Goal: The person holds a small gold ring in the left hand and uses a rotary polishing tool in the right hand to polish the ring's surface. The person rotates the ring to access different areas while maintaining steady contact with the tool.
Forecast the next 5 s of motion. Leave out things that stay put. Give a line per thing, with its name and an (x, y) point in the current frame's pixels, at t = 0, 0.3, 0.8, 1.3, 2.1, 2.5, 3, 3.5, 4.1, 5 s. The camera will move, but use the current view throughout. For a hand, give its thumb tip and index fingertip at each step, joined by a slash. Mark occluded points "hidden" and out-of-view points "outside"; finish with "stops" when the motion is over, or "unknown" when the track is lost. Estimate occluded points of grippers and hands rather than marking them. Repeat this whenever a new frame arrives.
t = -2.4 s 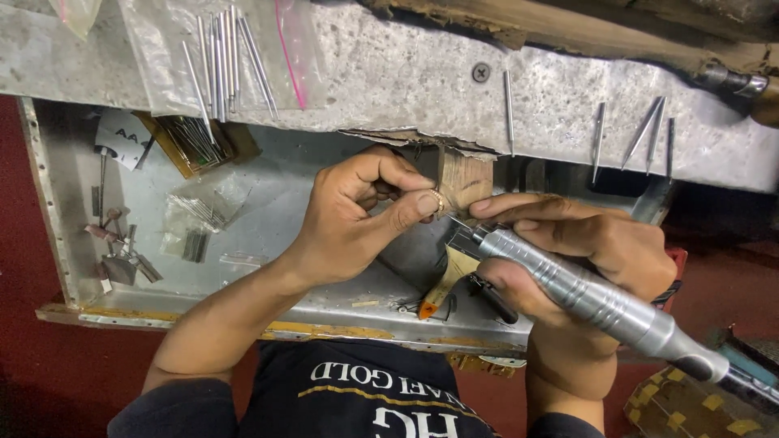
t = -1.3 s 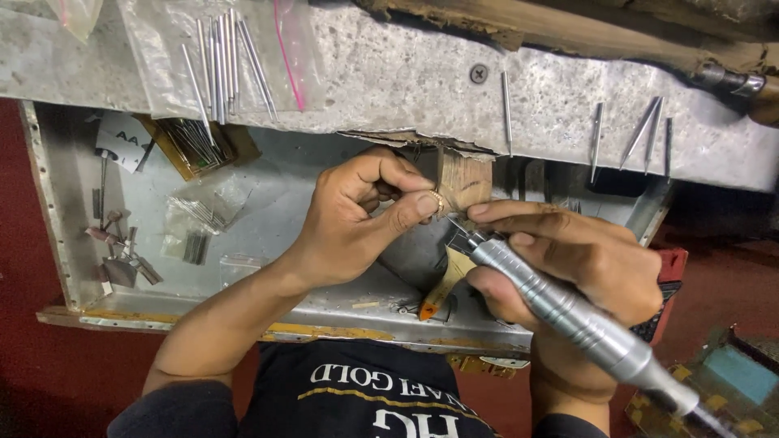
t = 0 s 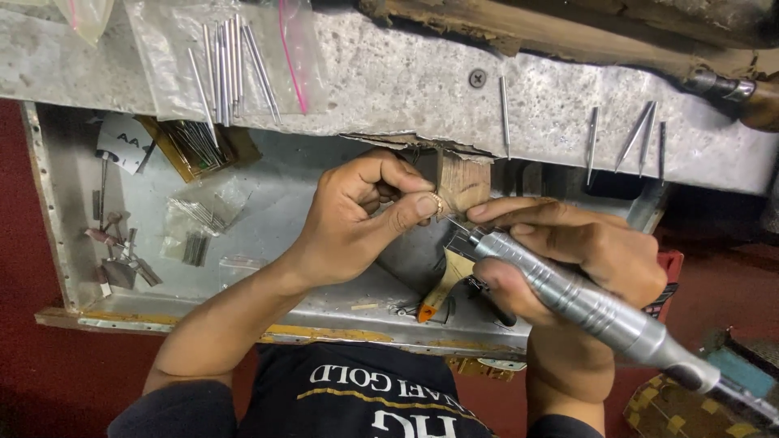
silver rotary polishing tool: (578, 301) (581, 298) (561, 308) (540, 312) (552, 315) (551, 312) (564, 309) (582, 286) (545, 313) (577, 293)
right hand: (488, 277)/(529, 254) (486, 268)/(527, 250) (490, 278)/(531, 268) (478, 281)/(516, 253) (472, 276)/(519, 258) (465, 276)/(518, 263) (475, 281)/(518, 265) (491, 264)/(532, 244) (478, 284)/(583, 271) (493, 266)/(529, 248)

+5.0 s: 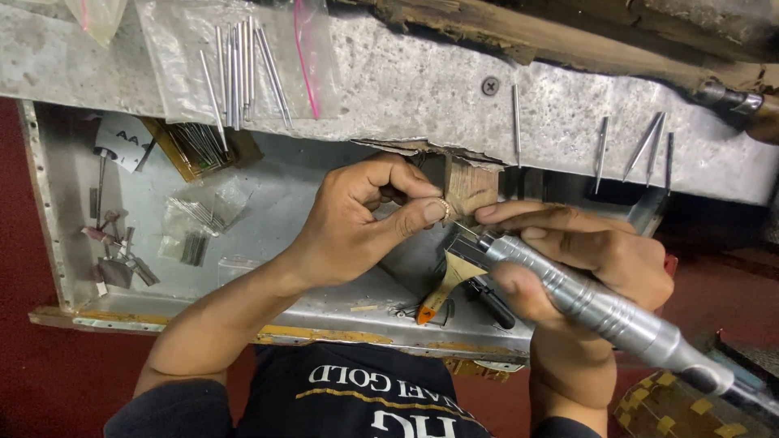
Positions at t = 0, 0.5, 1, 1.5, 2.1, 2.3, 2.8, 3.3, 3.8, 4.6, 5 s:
small gold ring: (444, 211) (444, 209) (443, 209) (442, 208) (482, 285) (511, 324) (501, 346) (501, 346) (501, 344) (517, 347) (512, 344)
silver rotary polishing tool: (587, 302) (568, 323) (592, 301) (592, 322) (591, 374) (619, 422) (605, 431) (607, 427) (605, 424) (627, 402) (623, 397)
left hand: (439, 209)/(435, 197) (438, 207)/(433, 199) (437, 208)/(433, 199) (433, 207)/(430, 195) (476, 286)/(481, 264) (491, 310)/(500, 292) (491, 334)/(497, 309) (491, 335)/(501, 309) (493, 337)/(505, 311) (505, 370)/(504, 343) (506, 370)/(501, 340)
right hand: (503, 273)/(537, 256) (486, 285)/(528, 275) (505, 272)/(537, 263) (518, 281)/(538, 271) (497, 325)/(562, 341) (521, 343)/(619, 409) (492, 366)/(599, 404) (495, 370)/(609, 402) (490, 359)/(609, 398) (538, 341)/(628, 375) (531, 335)/(608, 364)

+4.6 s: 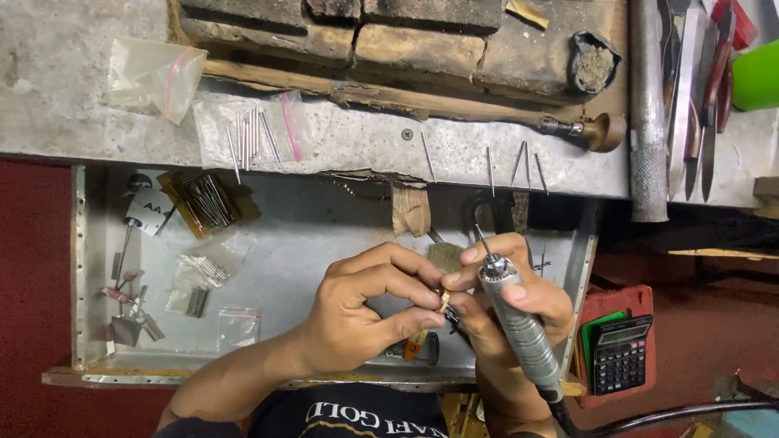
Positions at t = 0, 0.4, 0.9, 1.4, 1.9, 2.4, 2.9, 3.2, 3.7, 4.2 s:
small gold ring: (444, 301) (440, 299) (389, 237) (390, 240) (394, 239) (393, 239) (380, 242) (366, 215) (372, 233) (383, 237)
silver rotary polishing tool: (520, 322) (515, 318) (484, 302) (477, 295) (476, 289) (475, 291) (513, 300) (492, 285) (465, 316) (464, 317)
left hand: (440, 322)/(436, 301) (441, 322)/(435, 301) (388, 251)/(382, 227) (385, 240)/(385, 226) (386, 240)/(384, 227) (386, 239)/(384, 226) (374, 241)/(376, 229) (362, 213)/(362, 204) (367, 228)/(367, 219) (377, 232)/(380, 223)
right hand: (463, 299)/(508, 294) (457, 295)/(493, 288) (451, 286)/(461, 264) (439, 277)/(463, 269) (444, 271)/(467, 264) (437, 269)/(460, 272) (490, 297)/(491, 272) (507, 270)/(483, 265) (406, 293)/(421, 284) (397, 278)/(428, 270)

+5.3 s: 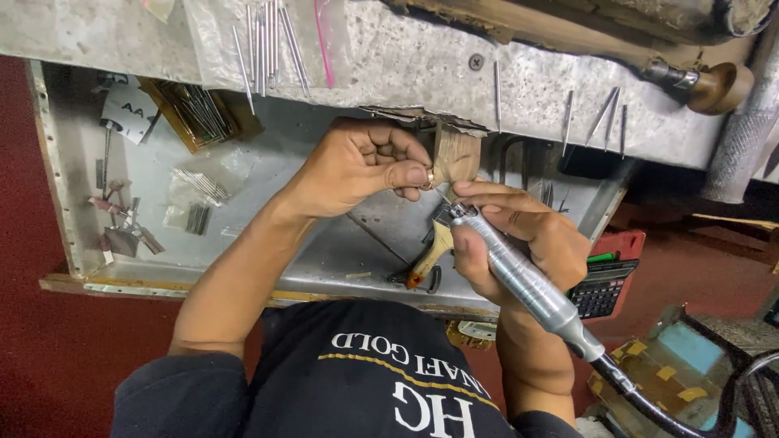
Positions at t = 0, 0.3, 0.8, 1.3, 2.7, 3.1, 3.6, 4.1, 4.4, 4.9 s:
silver rotary polishing tool: (519, 276) (519, 276) (521, 277) (513, 280) (523, 273) (521, 273) (513, 276) (541, 259) (542, 261) (514, 279)
left hand: (424, 175)/(427, 162) (425, 175)/(428, 162) (425, 176)/(429, 161) (426, 174)/(431, 162) (424, 182)/(433, 173) stops
right hand: (452, 229)/(482, 221) (455, 229)/(484, 224) (454, 230)/(476, 221) (449, 232)/(470, 221) (452, 235)/(490, 224) (452, 235)/(490, 225) (444, 240)/(489, 226) (454, 226)/(491, 222) (463, 223)/(498, 223) (443, 244)/(489, 225)

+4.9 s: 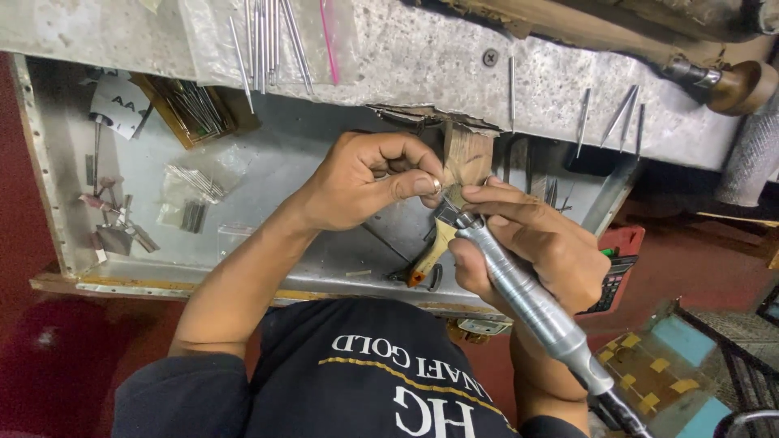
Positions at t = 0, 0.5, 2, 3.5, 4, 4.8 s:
silver rotary polishing tool: (526, 290) (533, 285) (540, 285) (529, 283) (556, 273) (531, 281)
right hand: (452, 251)/(499, 233) (460, 248)/(500, 230) (465, 252)/(505, 229) (461, 250)/(545, 215) (466, 229)/(509, 233) (462, 242)/(514, 222)

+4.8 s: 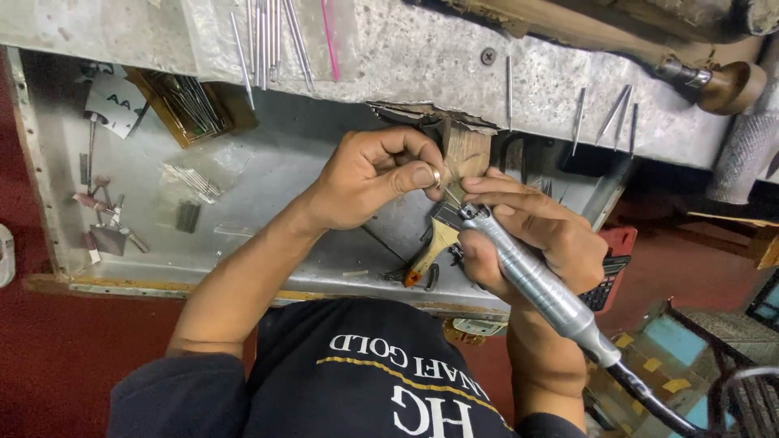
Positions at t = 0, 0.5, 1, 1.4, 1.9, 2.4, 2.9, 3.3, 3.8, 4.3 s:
silver rotary polishing tool: (533, 276) (544, 274) (513, 276) (514, 276) (524, 279) (535, 281) (527, 285) (553, 273) (558, 264) (525, 283)
right hand: (464, 238)/(516, 218) (482, 235)/(522, 224) (459, 248)/(496, 222) (459, 248)/(499, 222) (463, 248)/(507, 220) (462, 247)/(508, 229) (457, 248)/(500, 228) (475, 235)/(517, 236) (469, 227)/(512, 223) (453, 241)/(493, 237)

